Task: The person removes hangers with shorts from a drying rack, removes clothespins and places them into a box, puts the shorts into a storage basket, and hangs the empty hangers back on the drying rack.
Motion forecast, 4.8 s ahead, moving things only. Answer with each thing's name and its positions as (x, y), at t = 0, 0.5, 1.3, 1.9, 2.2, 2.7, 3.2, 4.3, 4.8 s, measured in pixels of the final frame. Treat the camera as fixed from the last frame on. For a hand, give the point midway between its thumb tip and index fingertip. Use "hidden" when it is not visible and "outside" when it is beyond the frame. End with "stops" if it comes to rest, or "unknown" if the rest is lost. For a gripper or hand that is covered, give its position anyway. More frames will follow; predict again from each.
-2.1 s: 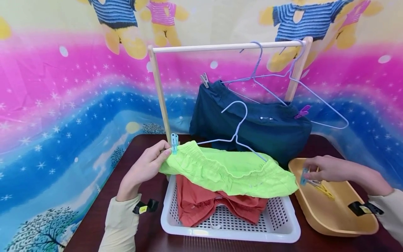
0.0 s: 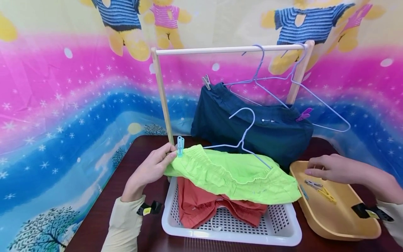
neon green shorts: (232, 176) (233, 177) (233, 175) (225, 177) (224, 179) stops
pale blue wire hanger: (242, 145) (243, 145) (243, 143) (244, 137) (246, 138) (245, 143) (245, 144) stops
right hand: (308, 175) (307, 167) (269, 157) (226, 161) (210, 156) (196, 151) (188, 144) (186, 147) (186, 149)

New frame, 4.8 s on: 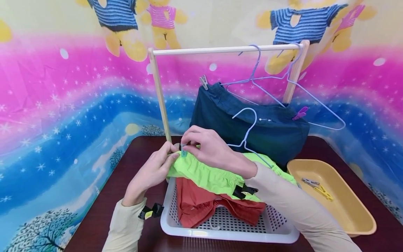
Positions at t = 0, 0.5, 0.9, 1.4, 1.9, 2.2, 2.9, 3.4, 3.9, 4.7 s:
light blue clothespin: (184, 150) (186, 143) (193, 149) (209, 152) (239, 154) (263, 155) (301, 165) (312, 179) (321, 197) (316, 207)
neon green shorts: (222, 180) (222, 179) (227, 178) (229, 178) stops
pale blue wire hanger: (244, 145) (244, 143) (246, 135) (251, 129) (246, 137) (244, 143) stops
right hand: (184, 149) (190, 144) (201, 151) (218, 154) (250, 158) (273, 162) (309, 167) (320, 177) (326, 194) (326, 199)

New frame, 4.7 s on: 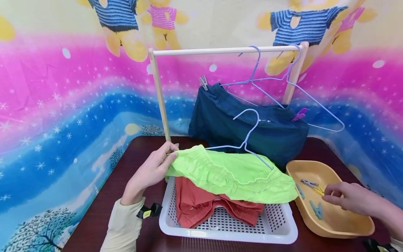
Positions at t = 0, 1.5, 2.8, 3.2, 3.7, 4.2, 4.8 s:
neon green shorts: (230, 176) (231, 176) (229, 177) (228, 178) (226, 178) (224, 175) (222, 174)
pale blue wire hanger: (245, 145) (246, 146) (238, 150) (226, 157) (218, 158) (206, 151) (198, 143)
left hand: (179, 156) (180, 156) (186, 163) (194, 167) (191, 167) (180, 161) (175, 156)
right hand: (326, 201) (284, 163) (266, 170) (258, 174) (254, 176) (266, 173) (281, 167)

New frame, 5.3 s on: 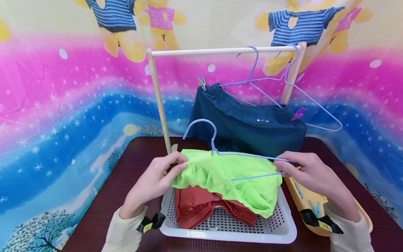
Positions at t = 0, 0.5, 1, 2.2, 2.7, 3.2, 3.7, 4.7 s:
neon green shorts: (227, 179) (226, 182) (225, 185) (219, 192) stops
pale blue wire hanger: (215, 153) (219, 152) (239, 147) (286, 126) (280, 127) (275, 121) (261, 111) (238, 86)
left hand: (188, 168) (192, 175) (184, 186) (181, 192) (169, 157) (160, 124) (158, 114) (163, 108)
right hand: (280, 166) (294, 166) (318, 160) (372, 151) (365, 152) (366, 147) (351, 132) (315, 107)

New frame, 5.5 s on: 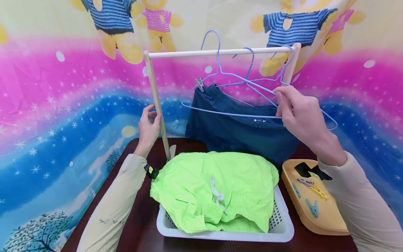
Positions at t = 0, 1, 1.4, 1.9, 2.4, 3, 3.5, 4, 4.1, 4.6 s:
pale blue wire hanger: (222, 78) (207, 83) (202, 89) (200, 89) (195, 94) stops
left hand: (160, 109) (160, 108) (160, 109) (160, 109) (156, 113) (159, 127) (170, 151) (174, 163) (175, 164) (174, 168)
right hand: (276, 95) (250, 97) (247, 102) (241, 106) (236, 126) (256, 140) (260, 150) (259, 154) (258, 156) (262, 163)

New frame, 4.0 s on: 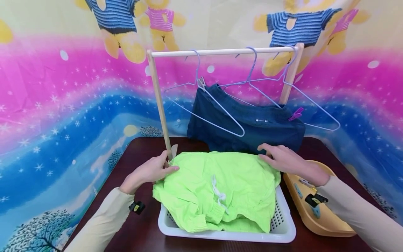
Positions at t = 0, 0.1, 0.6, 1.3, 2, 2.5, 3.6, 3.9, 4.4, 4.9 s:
neon green shorts: (218, 192) (218, 192) (218, 191) (221, 190) (222, 188) (223, 189) (224, 200) (224, 198) stops
left hand: (176, 163) (177, 163) (176, 167) (177, 160) (184, 160) (189, 167) (182, 183) (181, 172) (178, 164) (172, 152)
right hand: (261, 155) (261, 156) (264, 163) (269, 161) (268, 159) (268, 166) (265, 204) (266, 193) (272, 171) (275, 160)

